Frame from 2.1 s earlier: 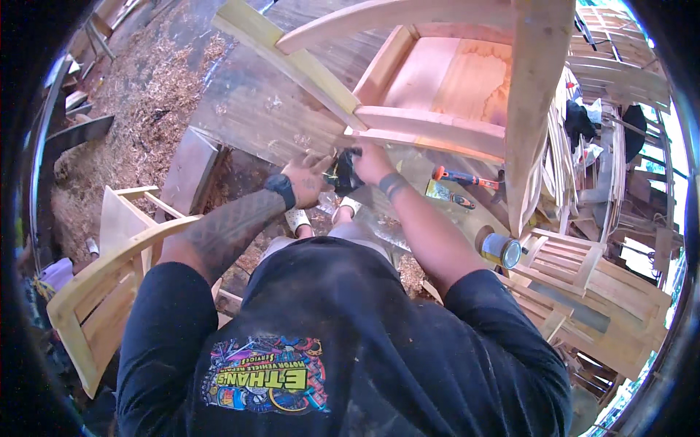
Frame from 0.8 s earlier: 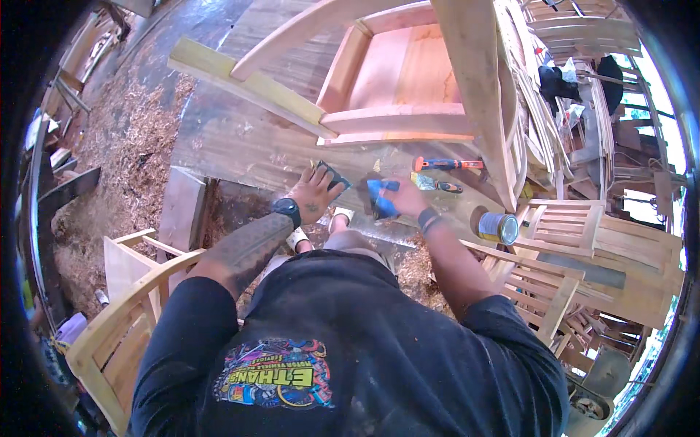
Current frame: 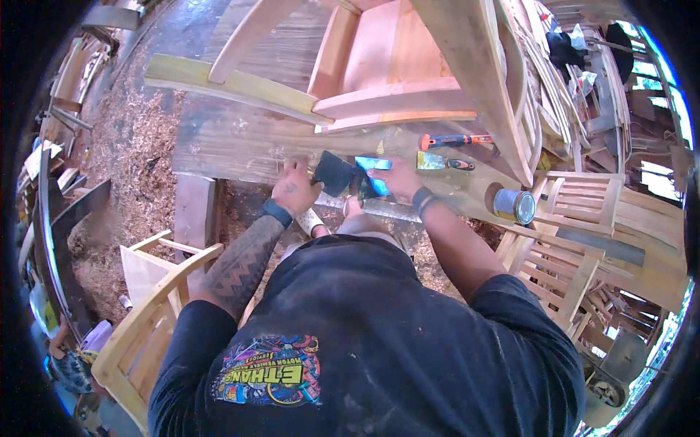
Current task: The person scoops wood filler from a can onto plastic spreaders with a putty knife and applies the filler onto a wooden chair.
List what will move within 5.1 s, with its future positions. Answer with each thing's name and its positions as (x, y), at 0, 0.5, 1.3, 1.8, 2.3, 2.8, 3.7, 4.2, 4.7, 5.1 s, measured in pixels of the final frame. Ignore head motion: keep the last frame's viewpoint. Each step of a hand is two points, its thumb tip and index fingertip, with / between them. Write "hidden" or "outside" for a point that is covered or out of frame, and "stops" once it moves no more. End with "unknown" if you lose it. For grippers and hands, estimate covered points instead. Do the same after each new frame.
dark square filler spreader: (332, 174) (335, 172) (337, 171) (329, 179) (322, 176) (342, 169) (339, 160) (350, 179) (340, 177) (338, 176)
dark square filler spreader: (373, 177) (361, 164) (359, 156) (320, 170) (334, 176) (395, 181) (376, 174) (382, 164) (369, 178) (358, 176)
left hand: (320, 182)/(310, 160) (321, 204)/(329, 177) (322, 203)/(330, 176) (325, 215)/(324, 185) (318, 211)/(319, 190) (336, 180)/(338, 166) (350, 203)/(347, 183) (325, 199)/(345, 176) (320, 208)/(333, 180) (322, 208)/(332, 181)
right hand: (370, 169)/(372, 164) (361, 155)/(362, 151) (354, 149)/(357, 144) (328, 163)/(324, 159) (341, 179)/(335, 171) (397, 172)/(396, 170) (377, 170)/(375, 169) (374, 166)/(383, 160) (368, 173)/(374, 165) (362, 172)/(362, 168)

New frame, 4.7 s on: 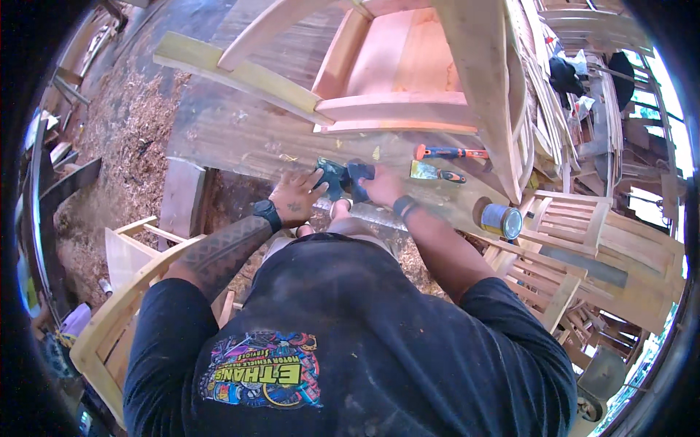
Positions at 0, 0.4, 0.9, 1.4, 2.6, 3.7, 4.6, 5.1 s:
dark square filler spreader: (360, 181) (349, 179) (337, 188) (342, 195) (332, 168) (380, 177) (356, 164) (355, 161)
left hand: (309, 208)/(324, 181) (311, 208)/(323, 181) (310, 198)/(319, 184) (309, 200)/(320, 183) (313, 208)/(319, 182) (328, 197)/(333, 186) (313, 182)/(319, 154) (311, 195)/(320, 163)
right hand: (359, 176)/(366, 169) (354, 175)/(354, 171) (341, 185)/(342, 177) (345, 187)/(345, 182) (332, 151)/(332, 141) (378, 174)/(386, 168) (356, 160)/(359, 152) (356, 155)/(360, 147)

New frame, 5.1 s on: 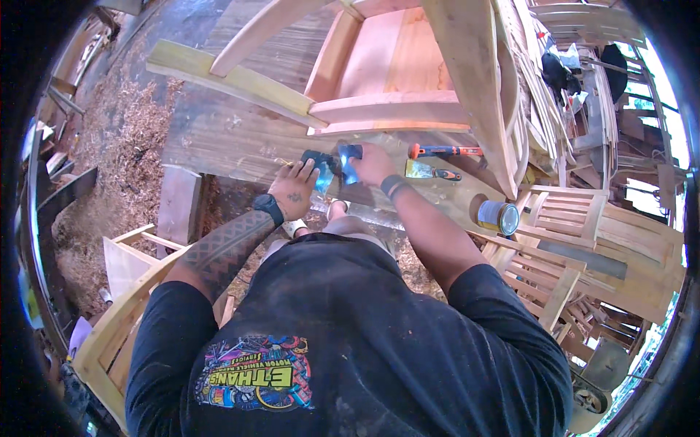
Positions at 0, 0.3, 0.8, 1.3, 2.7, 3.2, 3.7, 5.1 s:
dark square filler spreader: (349, 163) (345, 161) (342, 161) (335, 166) (327, 193) (336, 196) (320, 192) (323, 194)
left hand: (307, 199)/(315, 167) (304, 199)/(314, 168) (305, 196)/(314, 170) (307, 207)/(318, 182) (311, 186)/(312, 148) (308, 188)/(311, 153) (302, 197)/(306, 158) (299, 188)/(315, 164)
right hand: (350, 157)/(353, 148) (346, 155)/(349, 148) (341, 155)/(337, 147) (337, 160)/(330, 152) (335, 187)/(329, 180) (334, 190)/(330, 184) (327, 184)/(326, 179) (325, 186)/(327, 177)

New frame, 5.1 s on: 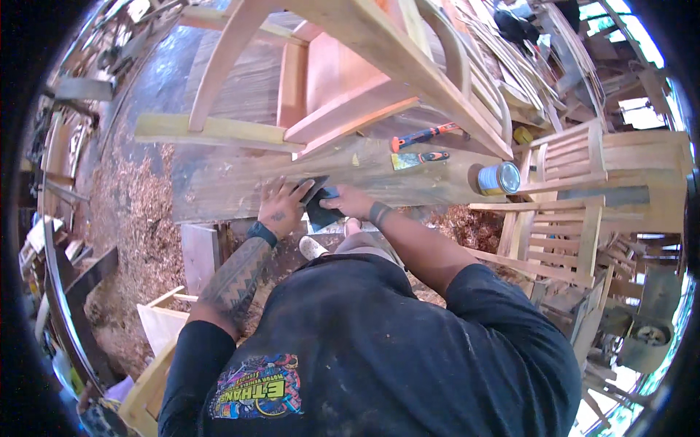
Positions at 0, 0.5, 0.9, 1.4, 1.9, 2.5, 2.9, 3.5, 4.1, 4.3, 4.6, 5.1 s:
dark square filler spreader: (312, 187) (292, 214) (301, 184) (297, 190) stops
dark square filler spreader: (324, 209) (416, 206) (434, 215) (470, 201) (445, 189) (415, 185) (416, 185) (408, 184) (414, 178) (413, 186) (410, 185) (405, 187)
putty knife with black and orange handle: (420, 158) (420, 158) (420, 158) (411, 157) (389, 214) (384, 209) stops
left hand: (300, 209)/(308, 183) (289, 208)/(286, 207) (294, 182)/(282, 170) (442, 159)/(428, 148) (392, 232)/(379, 220) (387, 215)/(382, 215) (387, 215)/(380, 214) stops
right hand: (322, 200)/(323, 193) (414, 196)/(411, 191) (434, 207)/(431, 203) (473, 193)/(464, 190) (446, 190)/(434, 180) (411, 181)/(405, 172) (414, 182)/(407, 172) (403, 180)/(395, 171) (410, 174)/(403, 167) (409, 180)/(400, 174) (405, 177)/(395, 172) (404, 182)/(395, 178)

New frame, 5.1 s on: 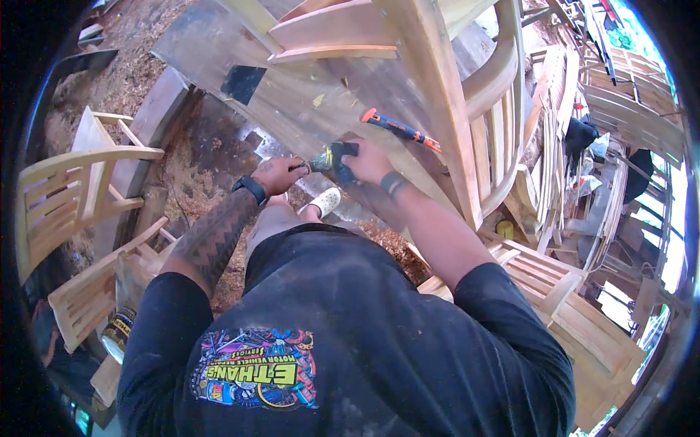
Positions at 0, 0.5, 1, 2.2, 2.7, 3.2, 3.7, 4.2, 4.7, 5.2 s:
dark square filler spreader: (343, 162) (319, 164) (337, 164) (350, 153) (362, 164) (349, 170) (343, 167) (343, 161) (340, 160) (329, 156)
left hand: (305, 169)/(304, 166) (306, 168)/(302, 165) (305, 169)/(302, 167) (307, 168)/(305, 166) (288, 174)/(291, 156) (295, 176)/(293, 163) (295, 176)/(290, 166) (296, 175)/(292, 163) (296, 173)/(291, 165) (294, 162)/(292, 158)
right hand: (345, 155)/(342, 146) (326, 158)/(324, 148) (338, 160)/(339, 147) (352, 146)/(352, 138) (361, 156)/(362, 152) (347, 164)/(348, 150) (341, 160)/(342, 151) (347, 156)/(345, 145) (336, 151)/(340, 145) (332, 151)/(336, 144)

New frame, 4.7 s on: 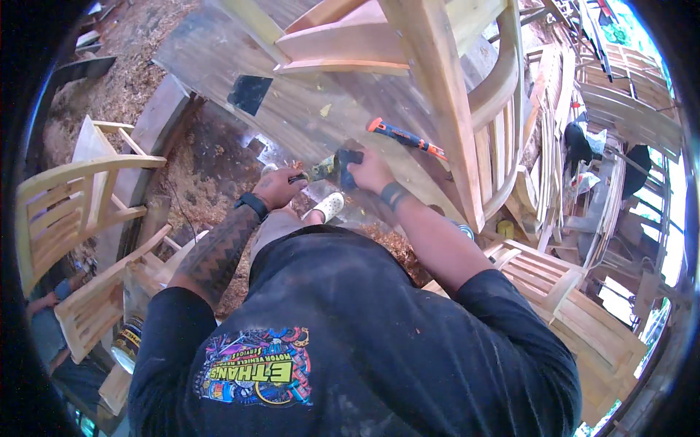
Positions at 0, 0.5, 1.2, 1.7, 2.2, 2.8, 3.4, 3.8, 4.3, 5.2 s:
dark square filler spreader: (349, 167) (337, 164) (335, 173) (322, 173) (334, 182) (320, 160) (335, 157) (371, 165) (345, 176) (319, 166)
right hand: (345, 159)/(348, 153) (341, 159)/(344, 151) (336, 168)/(334, 161) (325, 168)/(327, 161) (330, 175)/(330, 167) (320, 159)/(323, 154) (331, 153)/(334, 147) (364, 160)/(367, 148) (344, 171)/(344, 162) (325, 183)/(320, 166)

